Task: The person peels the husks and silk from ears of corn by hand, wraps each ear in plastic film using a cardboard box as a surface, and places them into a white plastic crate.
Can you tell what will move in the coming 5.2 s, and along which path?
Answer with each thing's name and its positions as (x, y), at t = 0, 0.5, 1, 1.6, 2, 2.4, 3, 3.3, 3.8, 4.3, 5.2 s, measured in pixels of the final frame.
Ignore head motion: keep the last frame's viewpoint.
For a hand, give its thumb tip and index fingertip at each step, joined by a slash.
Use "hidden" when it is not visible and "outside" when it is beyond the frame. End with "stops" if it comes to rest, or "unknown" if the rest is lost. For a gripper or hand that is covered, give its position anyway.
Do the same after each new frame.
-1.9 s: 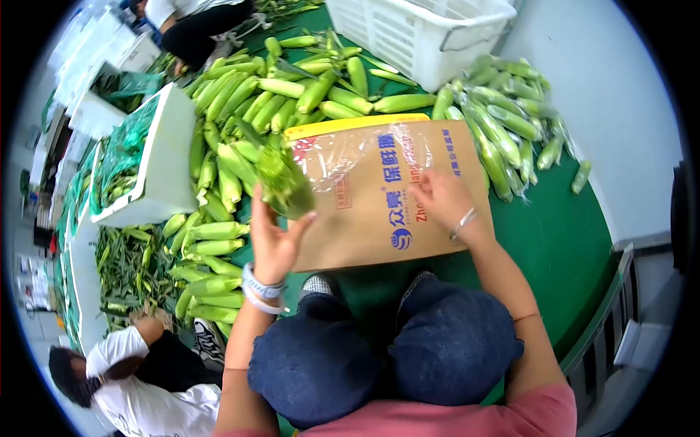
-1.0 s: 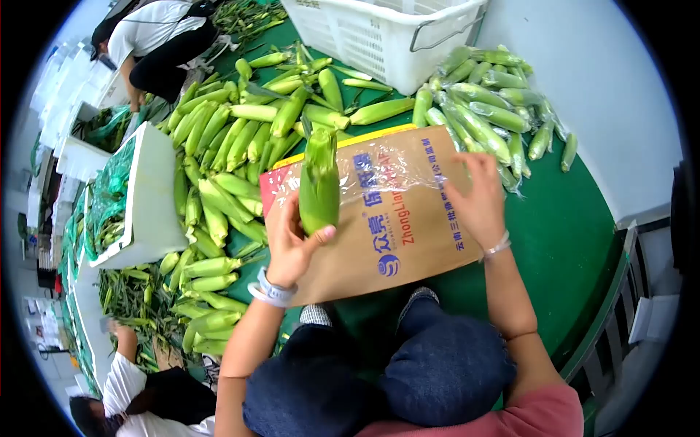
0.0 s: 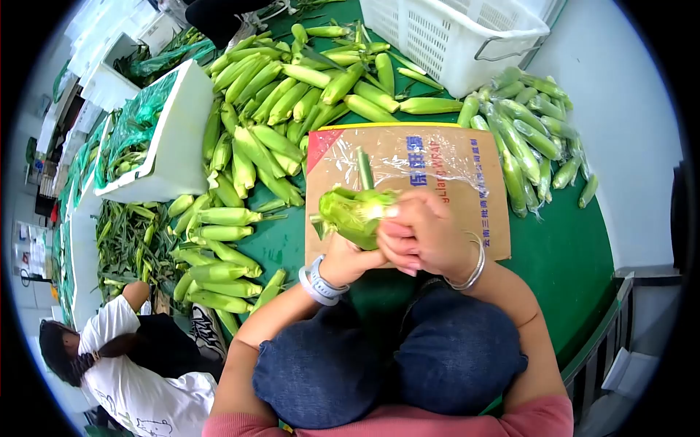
ear of corn: (355, 215) (342, 235) (350, 187) (430, 139) (400, 147) (418, 231) (416, 176) (329, 293) (336, 215) (427, 229) hidden
ear of corn: hidden hidden hidden hidden hidden hidden hidden hidden hidden (249, 347) (381, 119)
clear plastic film: (399, 162) (399, 162) (410, 163) (399, 166) (375, 166) (399, 185) (380, 148) (377, 139) (388, 147) (388, 147) (398, 157)
left hand: (396, 255)/(393, 209) (372, 272)/(374, 203) (378, 223)/(375, 201) (416, 153)/(416, 134) (327, 197)/(322, 194) (393, 274)/(387, 264) (405, 199)/(414, 172) (313, 300)/(330, 281) (331, 194)/(330, 179) (348, 246)/(361, 248) (353, 152)/(352, 109)
right hand: (389, 209)/(413, 240) (430, 234)/(452, 266) (479, 179)/(488, 181) (420, 131)/(418, 122) (395, 164)/(389, 134) (396, 228)/(393, 207) (427, 134)/(427, 127) (426, 149)/(427, 139) (355, 264)/(355, 237) (465, 220)/(466, 199) (441, 175)/(461, 183)

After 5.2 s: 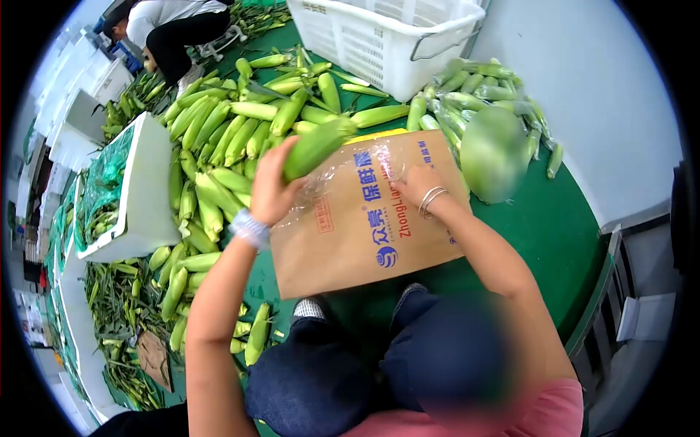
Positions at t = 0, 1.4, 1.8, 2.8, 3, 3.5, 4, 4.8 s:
ear of corn: (314, 149) (348, 218) (370, 200) (345, 265) hidden hidden hidden hidden
ear of corn: (258, 333) (258, 333) (258, 333) (258, 333) (258, 333) (258, 324) (279, 270) (257, 257)
clear plastic film: (350, 175) (335, 187) (330, 172) stops
left hand: (301, 183)/(290, 142) (375, 266)/(368, 220) (361, 224)/(361, 193) (312, 255)/(314, 265) (260, 299)/(258, 304) (269, 337)/(247, 326) (303, 299)/(283, 255) (289, 255)/(261, 221)
right hand: (394, 184)/(416, 188) (341, 172)/(340, 167) (373, 160)/(370, 152) (410, 232)/(397, 214) (474, 171)/(481, 159) (414, 206)/(413, 184) (274, 256)/(304, 266) (234, 266)/(271, 291)

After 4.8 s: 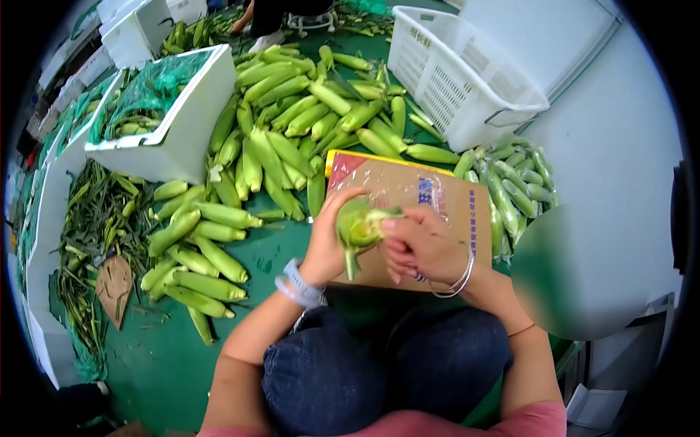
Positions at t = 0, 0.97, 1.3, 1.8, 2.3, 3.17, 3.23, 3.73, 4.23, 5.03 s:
ear of corn: (359, 224) (426, 246) (405, 204) (426, 183) (413, 179) (421, 207) (424, 200) (339, 301) (365, 242) hidden
clear plastic film: (394, 184) (394, 184) (394, 184) (431, 203) (379, 196) (387, 187) (383, 181) (382, 186) (392, 186) (392, 186)
left hand: (375, 235)/(361, 196) (443, 255)/(443, 218) (383, 220)/(384, 187) (404, 201)/(405, 171) (364, 215)/(356, 207) (411, 238)/(420, 192) (414, 224)/(419, 184) (339, 311)/(343, 304) (352, 213)/(335, 205) (200, 286)/(190, 290)
right hand: (381, 219)/(401, 254) (474, 244)/(485, 270) (459, 220)/(470, 231) (495, 198)/(490, 200) (405, 192)/(404, 166) (423, 161)/(424, 160) (429, 180)/(428, 176) (429, 197)/(428, 187) (386, 273)/(391, 250) (467, 218)/(477, 209)

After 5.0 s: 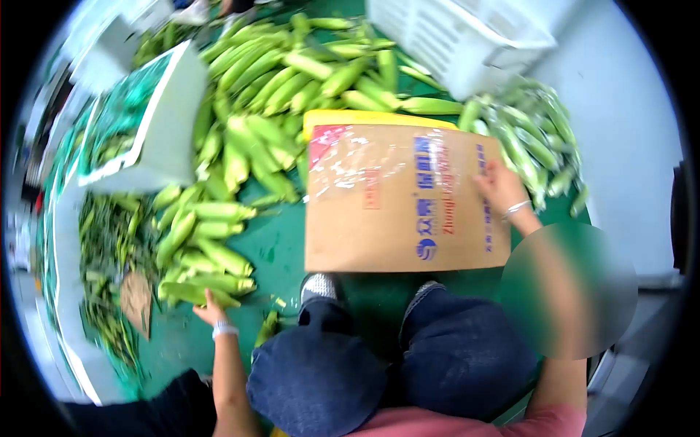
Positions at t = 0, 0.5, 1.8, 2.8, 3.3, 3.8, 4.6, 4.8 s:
ear of corn: (199, 295) (443, 123) (442, 237) (349, 273) (334, 230) (427, 290) hidden hidden
ear of corn: hidden hidden hidden hidden hidden hidden (250, 314) (239, 234)
clear plastic film: (388, 151) (440, 166) (406, 187) (368, 154) (382, 156) stops
left hand: (207, 288)/(200, 292) (390, 153)/(383, 117) (396, 284)/(386, 270) (312, 276)/(344, 267) (284, 194)/(312, 165) (384, 250)/(397, 268) (265, 323)/(249, 316) (261, 245)/(237, 223)
right hand: (476, 179)/(487, 167) (485, 200)/(486, 209) (397, 236)/(390, 212) (420, 146)/(423, 136) (331, 263)/(314, 248) (439, 251)/(430, 240) (469, 198)/(476, 188) (448, 190)/(471, 199)

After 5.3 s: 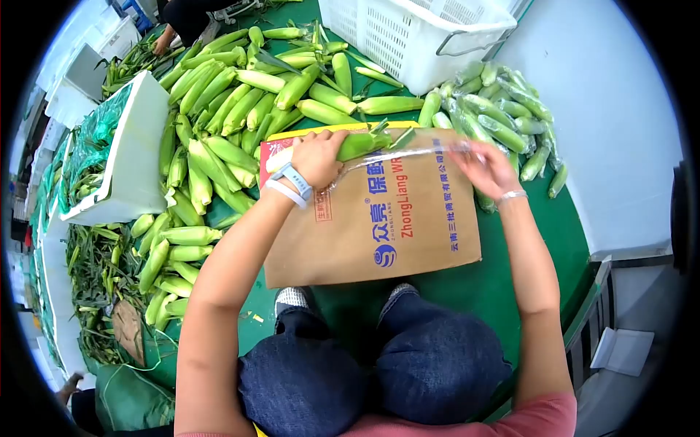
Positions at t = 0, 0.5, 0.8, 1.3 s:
ear of corn: (355, 145) (322, 153) (344, 195) (341, 201)
clear plastic film: (394, 155) (328, 168) (341, 166) (335, 170)
left hand: (338, 167)/(345, 132) (299, 196)/(289, 190) (253, 265)/(250, 268) (374, 212)/(366, 172)
right hand: (474, 145)/(466, 145) (329, 166)/(321, 139) (354, 210)/(350, 180) (359, 150)/(360, 134)

